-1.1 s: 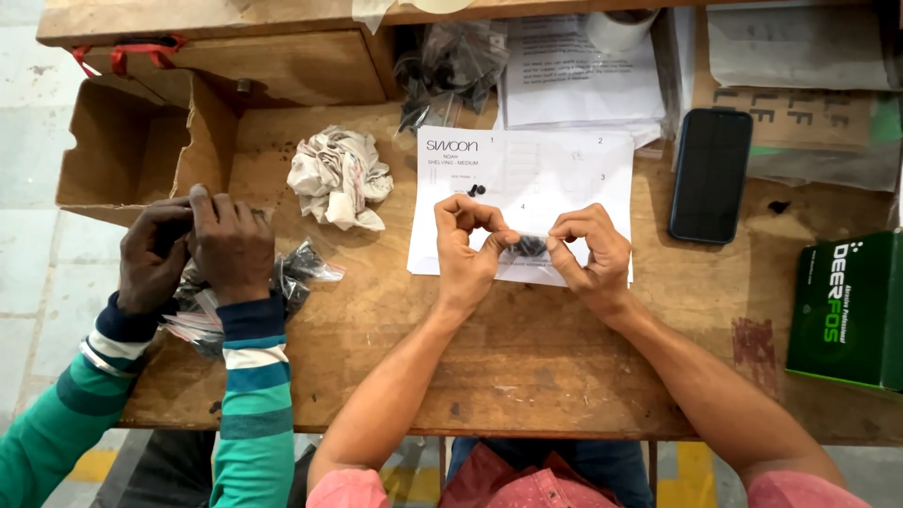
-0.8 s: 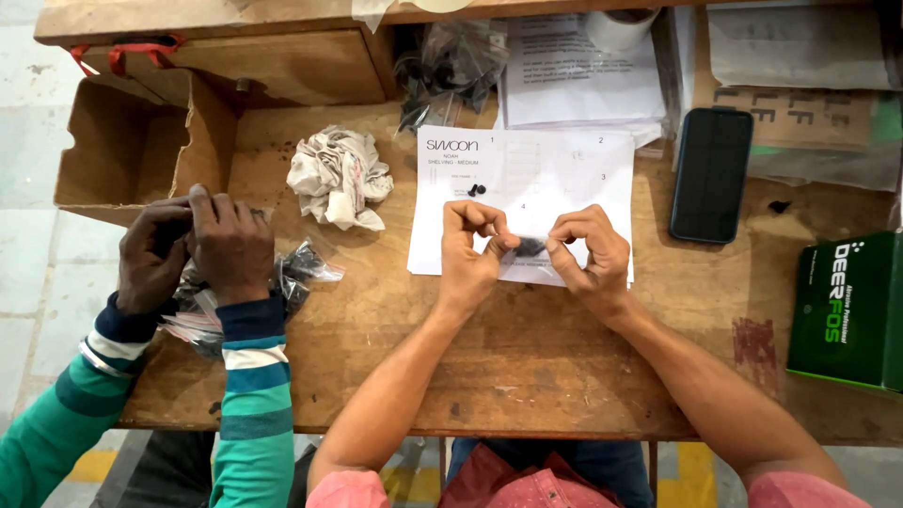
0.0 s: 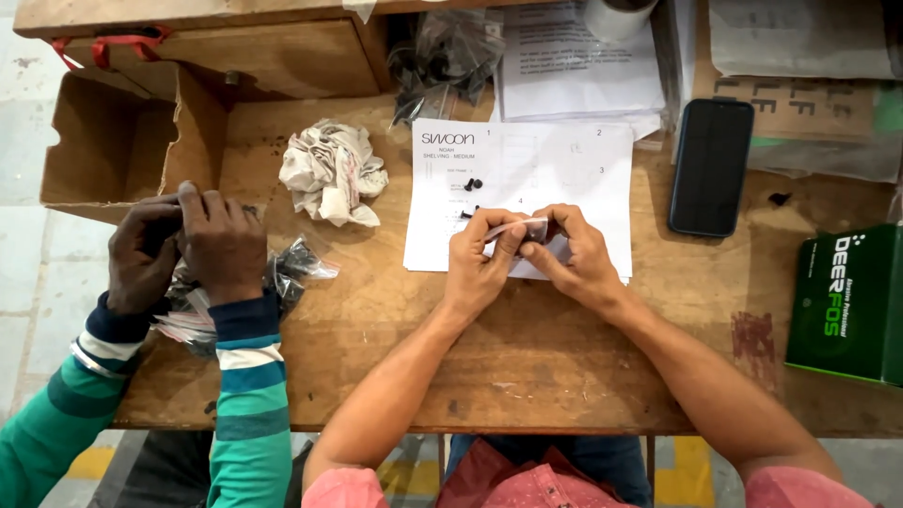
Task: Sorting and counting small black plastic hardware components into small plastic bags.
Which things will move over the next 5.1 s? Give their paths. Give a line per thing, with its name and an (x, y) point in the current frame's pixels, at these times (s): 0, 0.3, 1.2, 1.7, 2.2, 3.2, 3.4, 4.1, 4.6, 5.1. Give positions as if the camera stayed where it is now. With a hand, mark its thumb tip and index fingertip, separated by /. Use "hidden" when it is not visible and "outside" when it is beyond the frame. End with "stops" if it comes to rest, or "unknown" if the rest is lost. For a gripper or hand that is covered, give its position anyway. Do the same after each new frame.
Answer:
small clear zip bag of black hardware: (521, 237) (522, 246) (524, 249) stops
left hand: (523, 229)/(520, 223) (526, 232)/(524, 227) (533, 240)/(528, 214) (531, 239)/(529, 215) (530, 239)/(528, 216) (530, 240)/(529, 217) (529, 241)/(529, 220) (526, 246)/(538, 240) stops

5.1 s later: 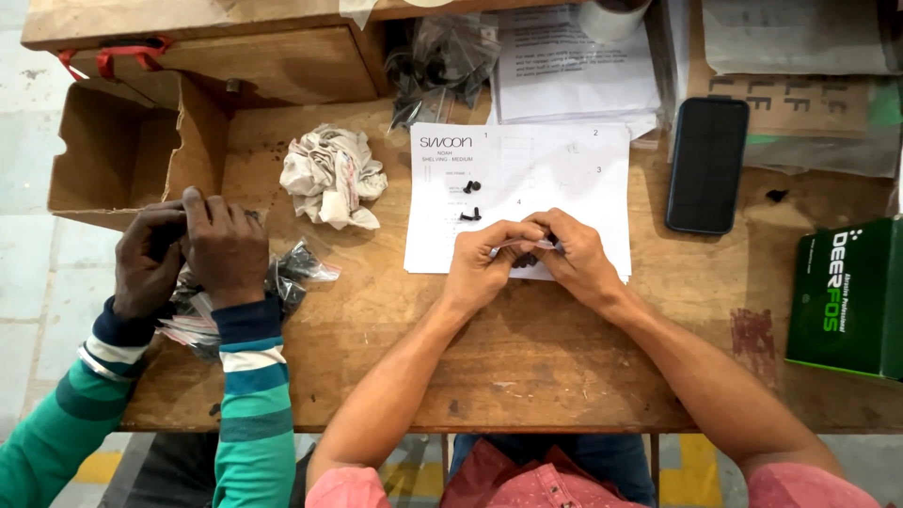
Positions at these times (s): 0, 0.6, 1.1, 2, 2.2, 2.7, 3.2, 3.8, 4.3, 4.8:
left hand: (530, 243)/(538, 233) (529, 238)/(535, 222) (529, 238)/(533, 223) (535, 240)/(530, 209) (539, 244)/(531, 204) (521, 232)/(531, 225) (500, 246)/(524, 236) (500, 251)/(524, 244) (502, 250)/(526, 245) (515, 237)/(528, 242)
right hand: (528, 244)/(527, 223) (528, 241)/(527, 221) (527, 242)/(526, 223) (538, 236)/(529, 222) (537, 238)/(534, 203) (567, 220)/(559, 178) (565, 211)/(551, 187) (554, 218)/(548, 191) stops

